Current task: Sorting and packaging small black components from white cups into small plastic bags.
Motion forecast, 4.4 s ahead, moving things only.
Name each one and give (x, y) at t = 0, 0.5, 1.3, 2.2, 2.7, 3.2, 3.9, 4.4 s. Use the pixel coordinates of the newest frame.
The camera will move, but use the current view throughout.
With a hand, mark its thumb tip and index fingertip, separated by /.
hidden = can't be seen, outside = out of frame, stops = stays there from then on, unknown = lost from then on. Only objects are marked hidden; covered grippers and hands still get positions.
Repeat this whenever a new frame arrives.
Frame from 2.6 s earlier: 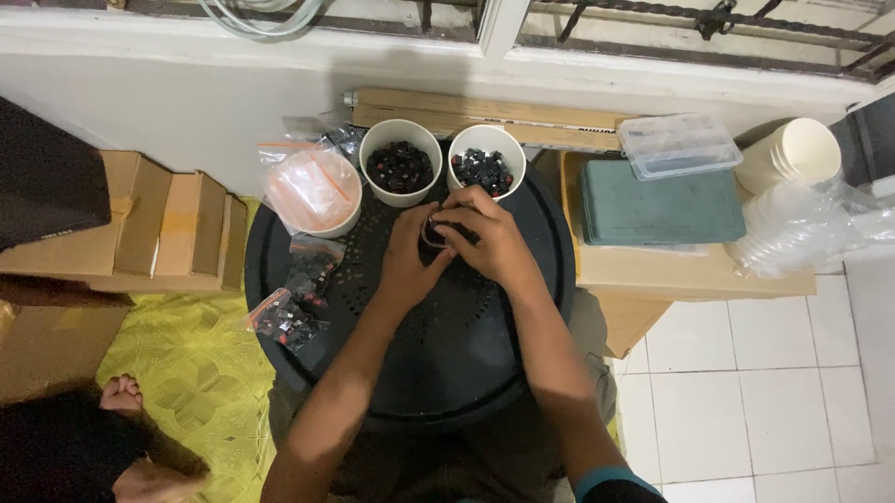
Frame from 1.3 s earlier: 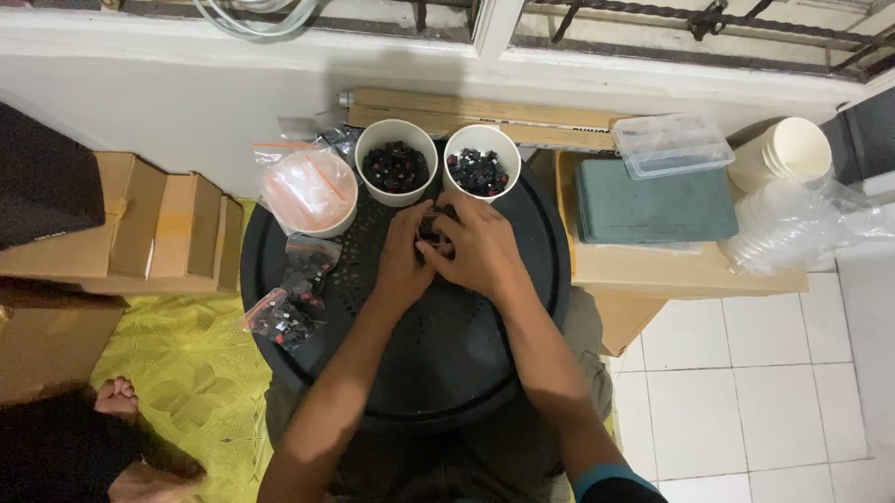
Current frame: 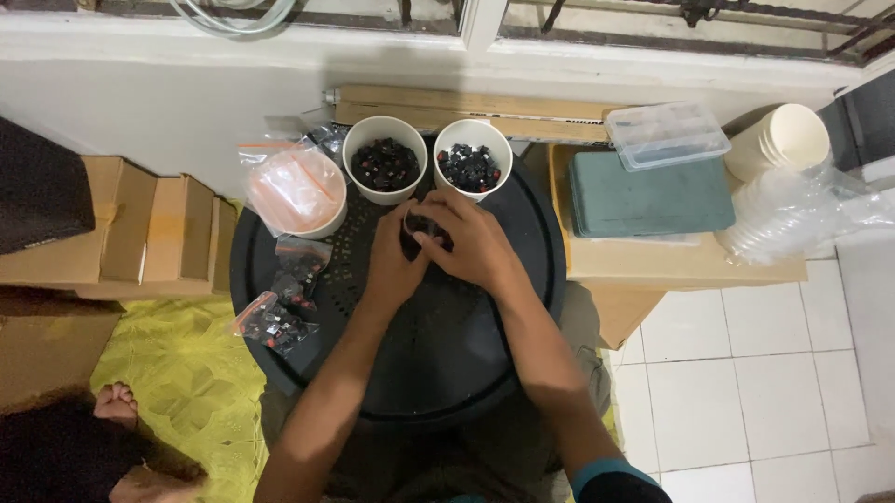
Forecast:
pinch of small black components: hidden hidden hidden (456, 153) (479, 139) (479, 224) stops
right hand: (418, 235)/(415, 210) (461, 173)/(450, 148) (457, 172)/(443, 151) (457, 162)/(450, 152) (471, 146)/(469, 126) (478, 231)/(469, 215) (471, 238)/(470, 211) (469, 232)/(477, 223)

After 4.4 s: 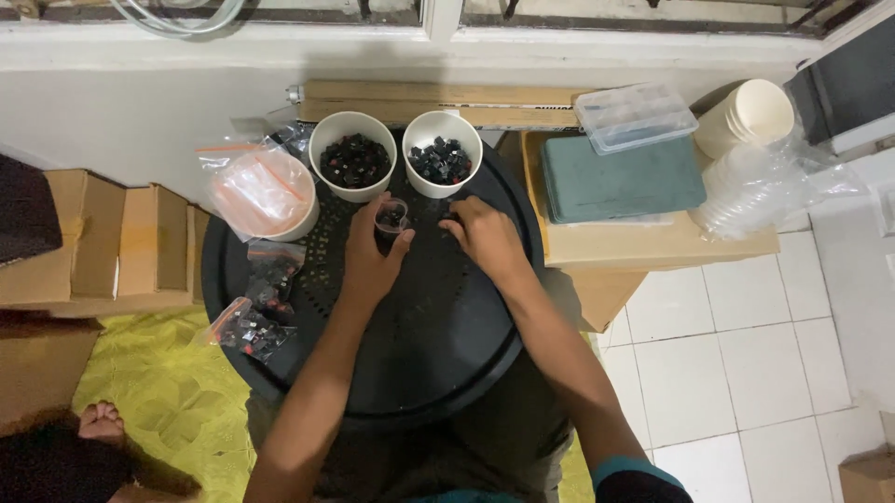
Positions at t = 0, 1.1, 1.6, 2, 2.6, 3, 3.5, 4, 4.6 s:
small clear zip bag of black components: (390, 222) (392, 220) (391, 221) (391, 221) (390, 221) (391, 220) (385, 220) (373, 218) (366, 218)
pinch of small black components: hidden hidden (448, 158) (436, 216) hidden hidden hidden hidden hidden
left hand: (412, 226)/(388, 192) (412, 228)/(388, 193) (410, 228)/(389, 193) (410, 229)/(388, 196) (409, 228)/(387, 195) (411, 229)/(388, 195) (404, 227)/(381, 192) (393, 221)/(364, 192) (384, 218)/(357, 196)
right hand: (445, 223)/(453, 214) (433, 161)/(440, 157) (440, 159)/(443, 144) (438, 223)/(427, 209) (439, 212)/(432, 206) (426, 227)/(424, 211) (440, 216)/(445, 204) (433, 216)/(440, 211) (405, 248)/(403, 237)

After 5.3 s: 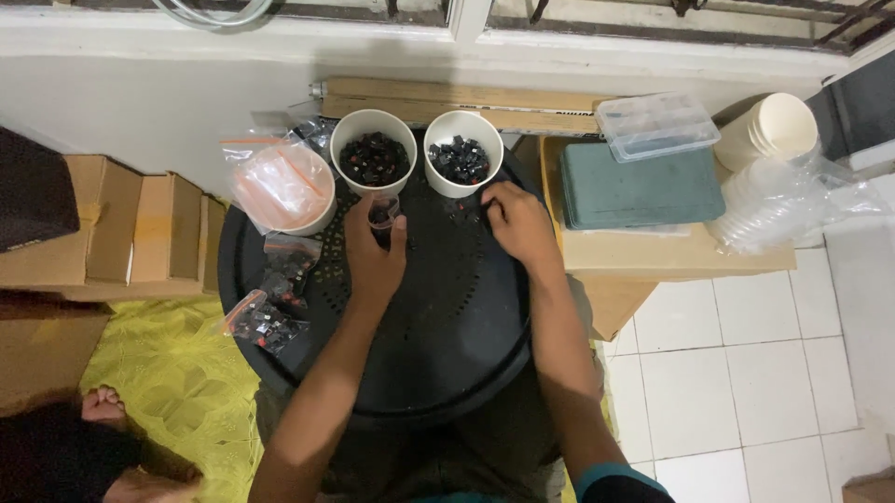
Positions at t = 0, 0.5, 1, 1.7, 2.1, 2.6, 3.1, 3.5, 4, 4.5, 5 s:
right hand: (495, 204)/(481, 201) (483, 228)/(485, 216) (523, 177)/(528, 170) (425, 257)/(424, 251) (430, 249)/(423, 245) (480, 200)/(467, 200) (470, 220)/(478, 203) (474, 218)/(479, 206) (505, 183)/(506, 169) (429, 253)/(424, 242) (461, 225)/(458, 227)

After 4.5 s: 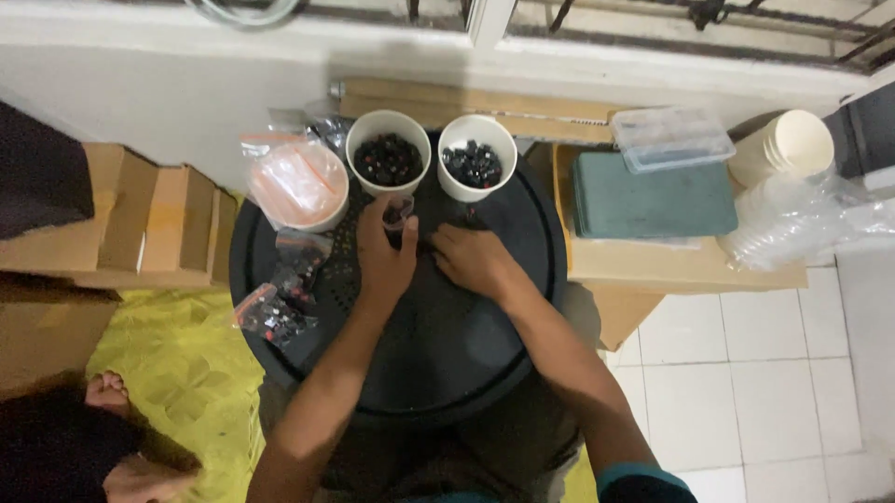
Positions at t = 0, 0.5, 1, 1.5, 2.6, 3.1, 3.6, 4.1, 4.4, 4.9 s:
right hand: (439, 256)/(434, 245) (471, 229)/(469, 231) (473, 218)/(491, 209) (484, 216)/(495, 211) (453, 233)/(450, 220) (428, 271)/(426, 235) (507, 201)/(507, 221) (496, 204)/(506, 196) (519, 188)/(525, 184) (445, 240)/(439, 224)

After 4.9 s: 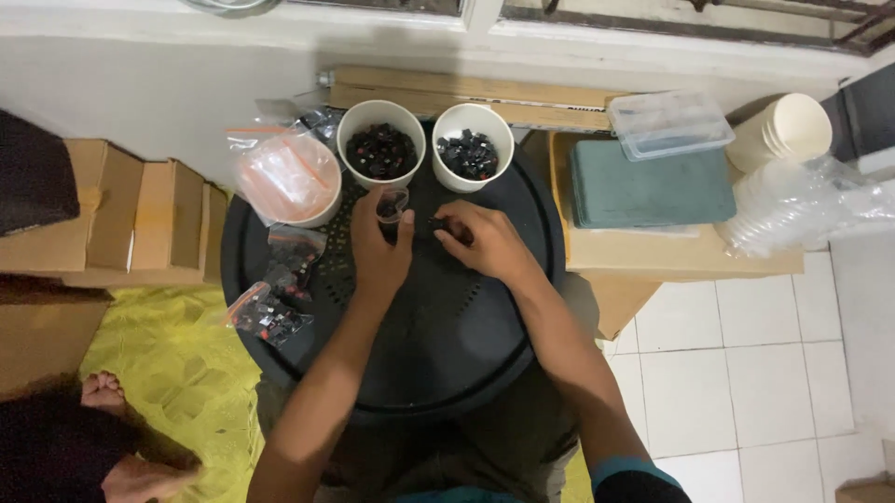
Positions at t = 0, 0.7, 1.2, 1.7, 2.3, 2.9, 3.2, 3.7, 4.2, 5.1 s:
small clear zip bag of black components: (392, 210) (396, 211) (400, 211) (400, 211) (411, 209) (408, 209) (408, 210) (409, 215) stops
small black component: hidden hidden hidden hidden (439, 225) (438, 210) (431, 185) (425, 199) stops
left hand: (406, 211)/(388, 186) (414, 214)/(394, 187) (418, 214)/(400, 185) (418, 214)/(399, 185) (432, 222)/(400, 183) (428, 219)/(400, 182) (419, 219)/(403, 178) (410, 225)/(404, 181) (417, 225)/(407, 181) (425, 224)/(411, 183)
right hand: (442, 231)/(436, 216) (441, 229)/(438, 216) (436, 230)/(429, 219) (438, 238)/(430, 213) (439, 231)/(434, 216) (439, 216)/(446, 200) (432, 191)/(433, 176) (426, 206)/(426, 188) (433, 200)/(431, 191) (431, 198)/(430, 196)

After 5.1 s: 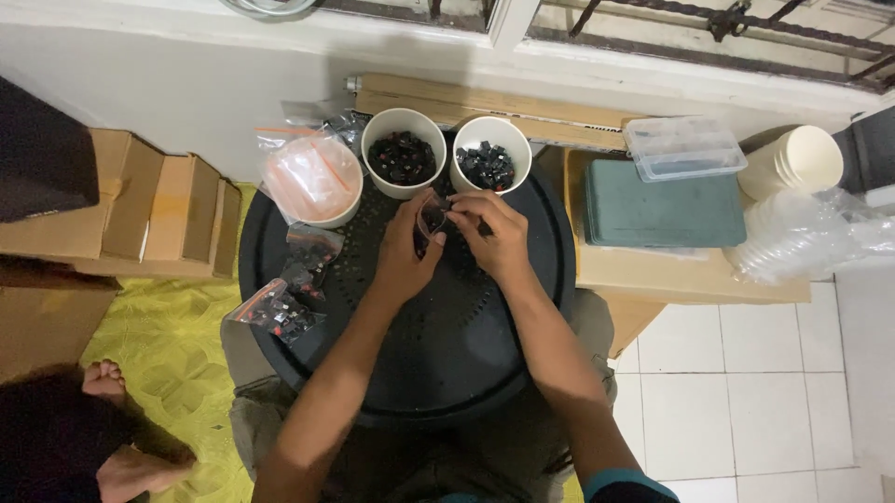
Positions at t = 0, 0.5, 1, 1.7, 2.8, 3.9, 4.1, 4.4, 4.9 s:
small black component: hidden hidden hidden (437, 233) (455, 207) (428, 220) hidden hidden hidden
left hand: (441, 232)/(430, 191) (439, 232)/(429, 189) (424, 222)/(425, 184) (422, 222)/(426, 183) (433, 227)/(426, 185) (435, 231)/(426, 184) (431, 229)/(425, 183) stops
right hand: (450, 207)/(450, 205) (449, 206)/(441, 204) (452, 230)/(436, 228) (439, 234)/(440, 226) (461, 205)/(461, 200) (429, 223)/(430, 216) (424, 226)/(422, 223) (441, 229)/(425, 219) (450, 222)/(419, 208)

